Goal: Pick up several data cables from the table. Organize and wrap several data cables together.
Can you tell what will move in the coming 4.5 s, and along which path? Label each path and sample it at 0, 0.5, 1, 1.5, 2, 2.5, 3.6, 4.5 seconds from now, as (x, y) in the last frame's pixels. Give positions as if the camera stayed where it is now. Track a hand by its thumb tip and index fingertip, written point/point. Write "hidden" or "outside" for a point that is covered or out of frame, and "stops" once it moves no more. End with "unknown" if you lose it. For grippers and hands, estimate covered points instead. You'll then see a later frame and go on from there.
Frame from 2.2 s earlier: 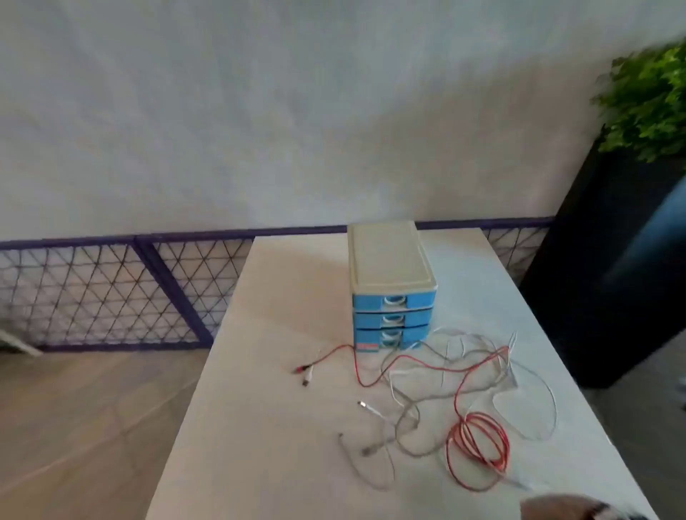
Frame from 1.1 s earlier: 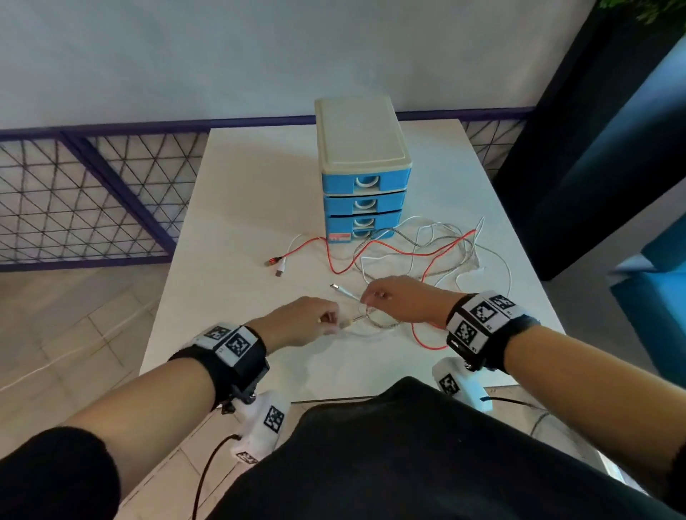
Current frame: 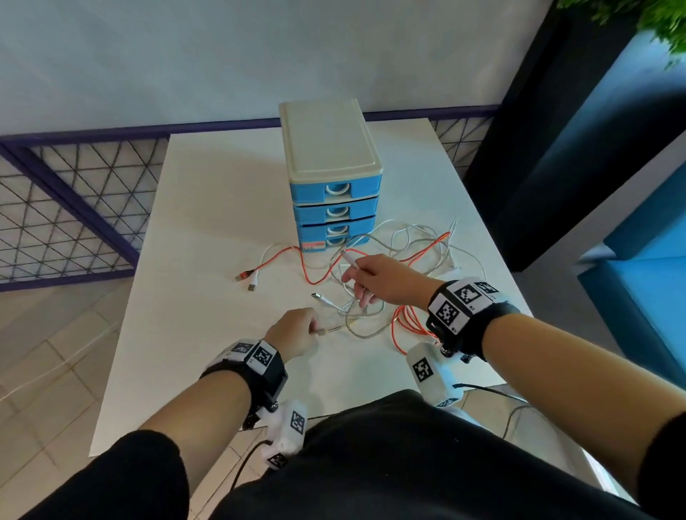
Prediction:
bunch of red and white data cables: (381, 279) (383, 275) (376, 274) (373, 269) (379, 275) (359, 275) (340, 239) (339, 237)
left hand: (314, 338)/(315, 332) (317, 309)/(327, 297) (319, 245)/(322, 243) (257, 244)/(266, 246) (257, 290)/(263, 289) (290, 272)/(295, 269) (330, 221)/(314, 191) (316, 264)/(304, 273)
right hand: (352, 271)/(345, 284) (352, 273)/(349, 287) (332, 244)/(329, 263) (327, 221)/(334, 242) (338, 244)/(338, 252) (314, 229)/(314, 237) (318, 170)/(313, 183) (361, 124)/(354, 132)

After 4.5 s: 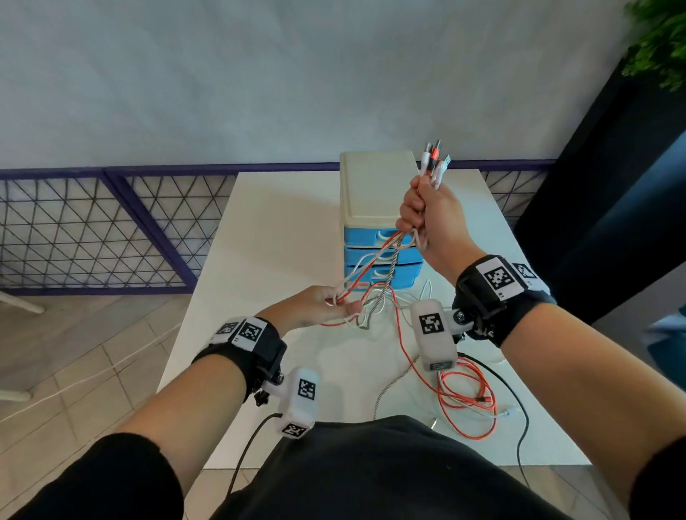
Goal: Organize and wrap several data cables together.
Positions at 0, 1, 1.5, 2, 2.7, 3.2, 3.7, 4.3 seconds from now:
left hand: (363, 307)/(349, 314) (362, 271)/(363, 291) (345, 264)/(349, 270) (363, 249)/(361, 237) (406, 231)/(406, 271) (369, 135)/(391, 170) (373, 181)/(399, 180) (409, 235)/(405, 262)
right hand: (420, 180)/(414, 187) (415, 180)/(407, 189) (418, 180)/(408, 189) (414, 184)/(405, 196) (398, 179)/(388, 195) (377, 196)/(374, 209) (365, 202)/(374, 221) (404, 166)/(397, 197)

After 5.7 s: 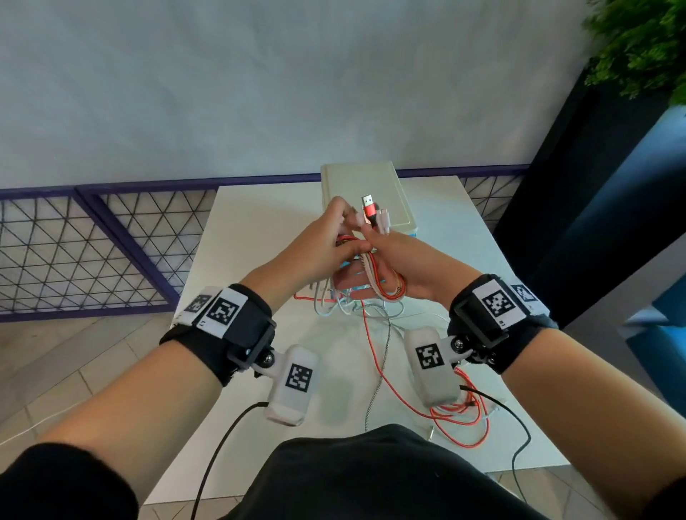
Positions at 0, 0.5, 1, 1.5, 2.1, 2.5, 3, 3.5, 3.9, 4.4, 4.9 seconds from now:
bunch of red and white data cables: (373, 281) (353, 272) (341, 277) (328, 241) (311, 217) (333, 290) (333, 268) (334, 270) (366, 268) (369, 263) (366, 272)
left hand: (368, 243)/(351, 226) (331, 217)/(335, 266) (330, 228)/(336, 261) (325, 313)/(312, 325) (233, 154)/(246, 143) (313, 236)/(322, 235) (339, 235)/(334, 275) (336, 250)/(332, 269) (369, 254)/(367, 260) (392, 275)/(386, 302) (388, 284)/(378, 306)
right hand: (357, 222)/(335, 251) (364, 208)/(376, 225) (361, 207)/(363, 225) (395, 170)/(392, 181) (376, 198)/(377, 216) (358, 268)/(360, 284) (364, 235)/(369, 251) (370, 223)/(367, 238) (344, 206)/(358, 241) (367, 200)/(367, 224) (374, 185)/(371, 218)

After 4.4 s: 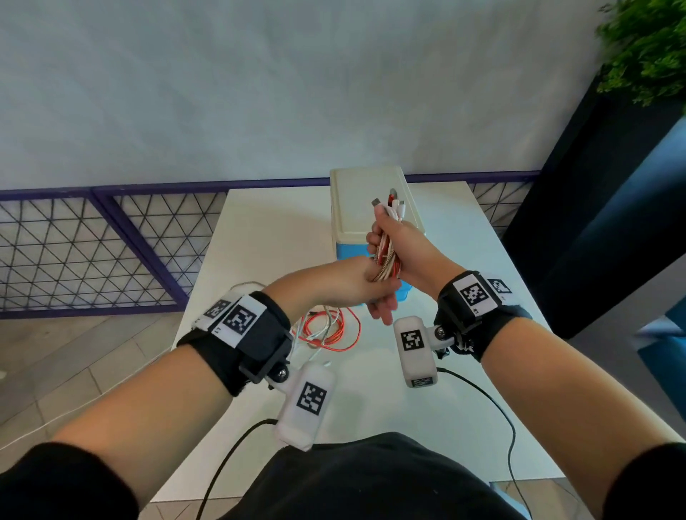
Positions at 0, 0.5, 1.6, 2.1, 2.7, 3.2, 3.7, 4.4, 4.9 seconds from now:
bunch of red and white data cables: (377, 268) (374, 277) (384, 268) (384, 270) (379, 261) (383, 258) (394, 251) (395, 249) (384, 268)
left hand: (400, 279)/(394, 307) (396, 289)/(386, 311) (356, 237)/(357, 252) (367, 228)/(349, 242) (362, 241)/(367, 259) (386, 259)/(383, 277) (393, 289)/(385, 312) (344, 254)/(344, 262) (371, 247)/(353, 234)
right hand: (376, 205)/(376, 229) (384, 190)/(380, 223) (364, 232)/(350, 253) (364, 254)/(359, 255) (364, 210)/(360, 236) (354, 241)/(356, 252) (391, 196)/(395, 215) (381, 207)/(377, 220) (357, 267)/(343, 265)

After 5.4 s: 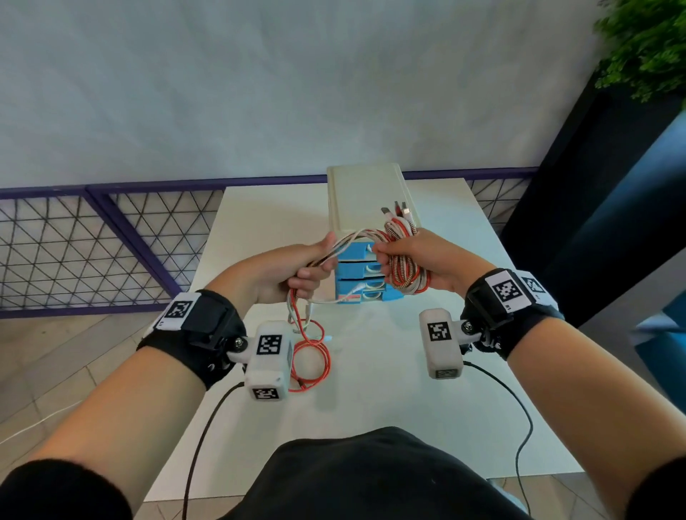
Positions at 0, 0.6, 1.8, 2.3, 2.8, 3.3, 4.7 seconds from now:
bunch of red and white data cables: (394, 257) (384, 253) (408, 238) (382, 270) (388, 272) (380, 259) (416, 217)
left hand: (337, 230)/(329, 265) (359, 249)/(360, 273) (351, 285)/(355, 306) (372, 283)/(348, 242) (353, 257)/(346, 276) (337, 233)/(351, 247) (344, 287)/(345, 312)
right hand: (374, 246)/(374, 254) (371, 213)/(366, 234) (391, 207)/(400, 215) (350, 266)/(346, 286) (356, 274)/(362, 279) (354, 233)/(359, 247) (398, 200)/(399, 200)

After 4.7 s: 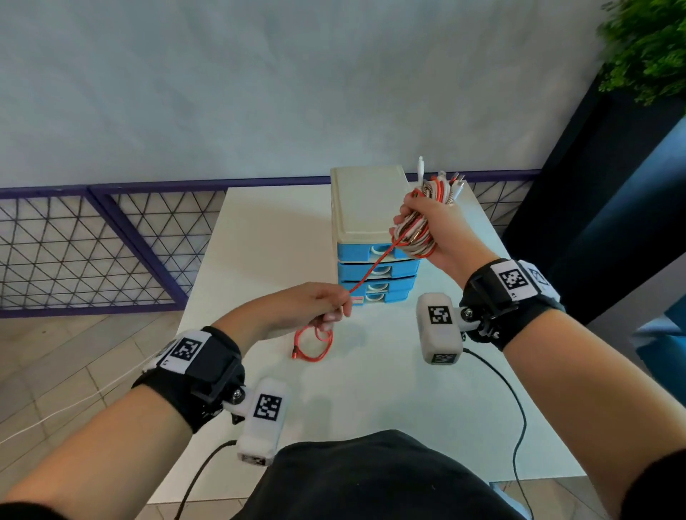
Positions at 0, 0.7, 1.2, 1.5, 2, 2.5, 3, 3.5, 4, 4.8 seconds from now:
bunch of red and white data cables: (421, 220) (395, 247) (382, 258) (394, 247) (396, 244) (376, 262) (380, 268) (411, 240) (375, 279) (376, 277)
left hand: (349, 290)/(350, 314) (350, 233)/(338, 261) (378, 248)/(380, 250) (373, 260)/(371, 281) (345, 263)/(338, 277) (327, 237)/(321, 267) (375, 255)/(378, 260) (367, 310)/(373, 334) (356, 261)/(351, 254) (378, 270)/(377, 280)
right hand: (403, 203)/(405, 203) (369, 239)/(372, 241) (365, 212)/(355, 252) (376, 237)/(379, 242) (372, 231)/(370, 236) (357, 256)/(357, 257) (353, 232)/(346, 259) (397, 224)/(393, 223) (350, 268)/(347, 272) (348, 247)/(345, 268)

